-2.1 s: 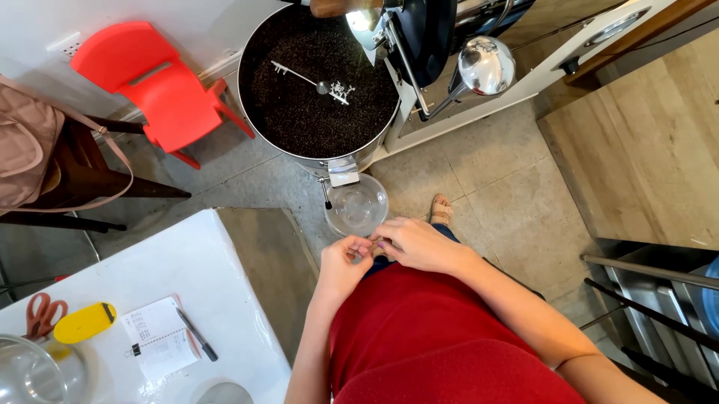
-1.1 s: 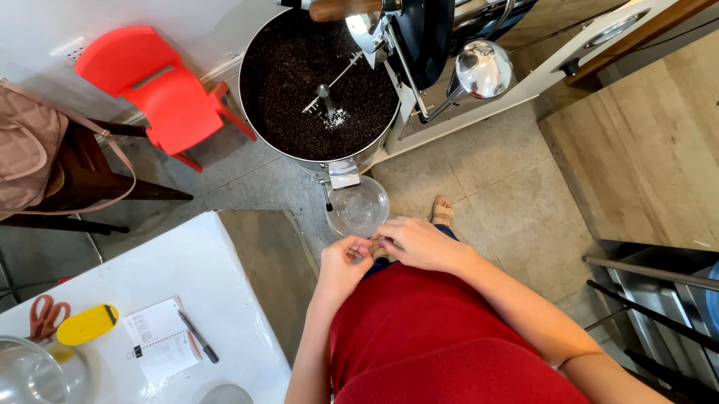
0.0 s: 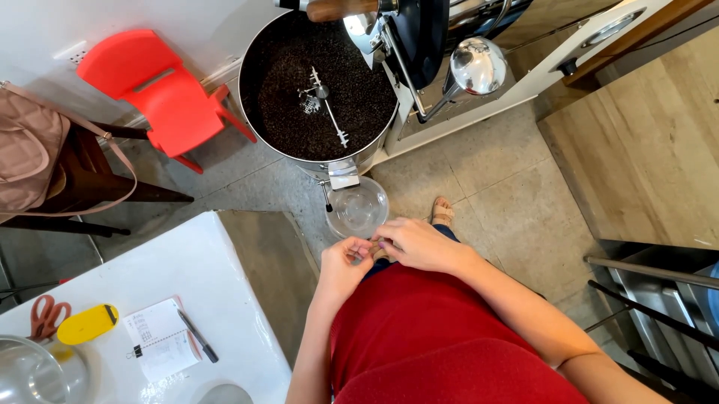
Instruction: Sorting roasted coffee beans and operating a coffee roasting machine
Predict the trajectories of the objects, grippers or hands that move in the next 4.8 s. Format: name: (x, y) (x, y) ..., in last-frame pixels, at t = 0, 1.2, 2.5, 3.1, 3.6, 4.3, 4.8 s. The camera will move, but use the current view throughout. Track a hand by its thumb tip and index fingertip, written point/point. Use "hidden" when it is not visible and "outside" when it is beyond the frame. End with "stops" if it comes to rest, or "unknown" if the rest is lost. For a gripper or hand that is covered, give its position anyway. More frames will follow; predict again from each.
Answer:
left hand: (371, 257)/(372, 249) (370, 262)/(372, 254) (364, 208)/(367, 202) (354, 211)/(357, 210) (360, 222)/(360, 220) (364, 221)/(365, 218) (366, 215)/(367, 213)
right hand: (383, 244)/(380, 244) (381, 250)/(378, 249) (350, 131)/(344, 127) (331, 134)/(325, 124) (360, 146)/(359, 138) (344, 114)/(344, 111) (368, 183)/(359, 183)

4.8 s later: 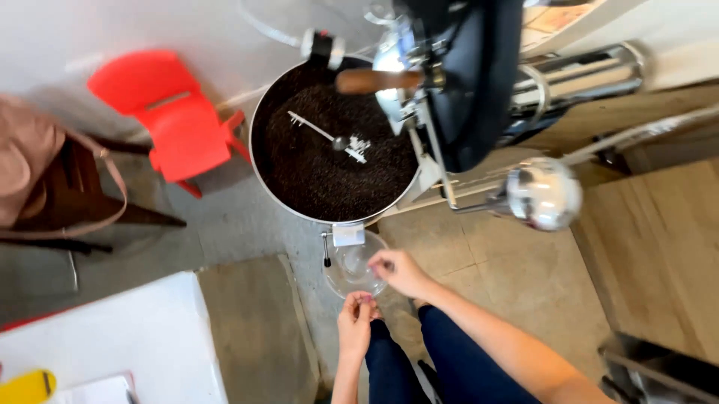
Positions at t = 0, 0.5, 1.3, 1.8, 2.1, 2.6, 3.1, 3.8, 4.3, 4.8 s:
left hand: (369, 301)/(370, 297) (456, 294)/(459, 295) (669, 242)/(668, 236) (718, 179)/(718, 171) outside outside outside outside outside outside
right hand: (377, 268)/(367, 267) (507, 279)/(498, 276) outside outside outside outside outside outside outside outside

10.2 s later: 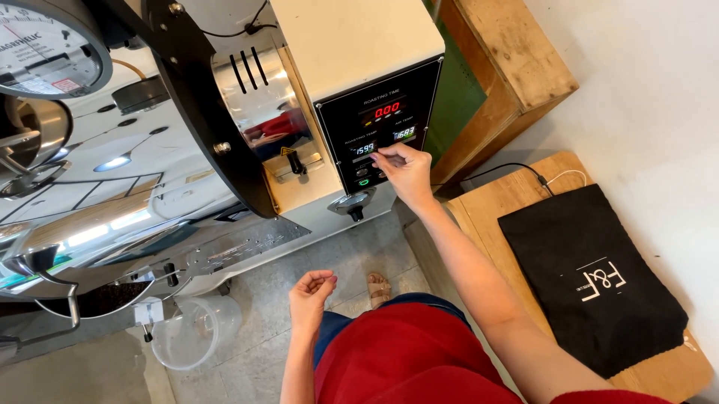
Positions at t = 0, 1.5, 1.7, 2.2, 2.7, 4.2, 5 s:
left hand: (334, 279)/(332, 274) (336, 275)/(334, 272) (335, 275)/(333, 272) (334, 276)/(332, 273) (324, 286)/(327, 283) outside outside
right hand: (371, 158)/(375, 155) (372, 158)/(377, 155) (371, 158)/(376, 155) (374, 165)/(375, 160) (347, 263)/(331, 266) outside outside

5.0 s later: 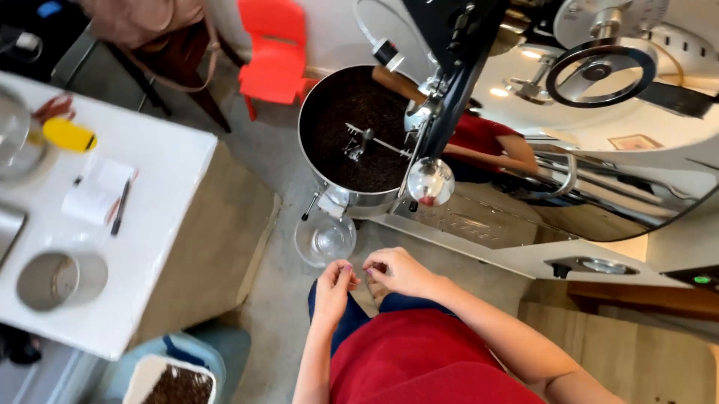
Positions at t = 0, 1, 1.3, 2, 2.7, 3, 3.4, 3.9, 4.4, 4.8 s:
left hand: (346, 267)/(352, 269) (296, 232)/(300, 230) (284, 230)/(287, 229) (283, 228)/(290, 233) (283, 229)/(289, 234) (282, 230)/(288, 235) (282, 231)/(288, 236) (280, 233)/(286, 238) (293, 248)/(296, 255) (331, 290)/(333, 296)
right hand: (369, 271)/(366, 273) (289, 232)/(287, 231) (280, 229)/(277, 229) (279, 227)/(275, 227) (278, 227)/(275, 229) (278, 227)/(275, 230) (278, 229)/(275, 231) (276, 229)/(272, 234) (288, 248)/(283, 249) (335, 296)/(330, 296)

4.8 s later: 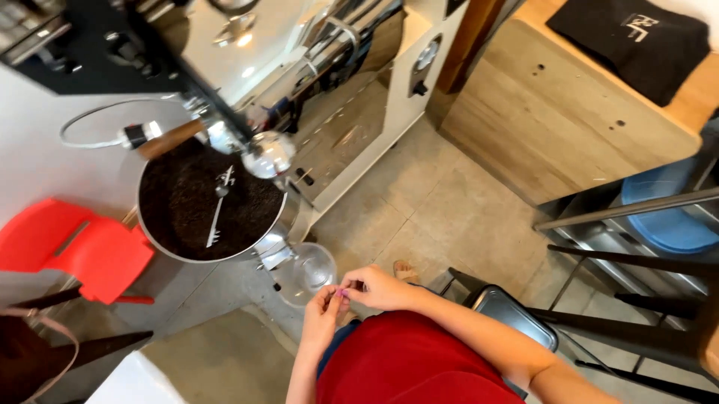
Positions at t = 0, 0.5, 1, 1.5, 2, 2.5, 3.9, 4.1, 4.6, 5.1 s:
black gas control knob: (419, 89) (419, 89) (419, 89) (419, 89) (419, 89) (419, 89) (418, 82) (419, 81) (428, 74) (428, 74)
left hand: (340, 293)/(347, 294) (409, 257)/(415, 258) (421, 254)/(427, 254) (420, 256)/(425, 254) (420, 221)/(423, 223) (449, 169)/(451, 169) (452, 168)/(454, 168) (452, 170)/(453, 170) (470, 162)/(473, 161) (505, 138)/(506, 139)
right hand: (343, 292)/(341, 297) (423, 251)/(422, 258) (441, 247)/(438, 253) (436, 248)/(436, 255) (437, 211)/(434, 215) (460, 144)/(458, 143) (422, 86)/(422, 91) (423, 86)/(424, 91) (477, 143)/(475, 144) (523, 125)/(524, 128)

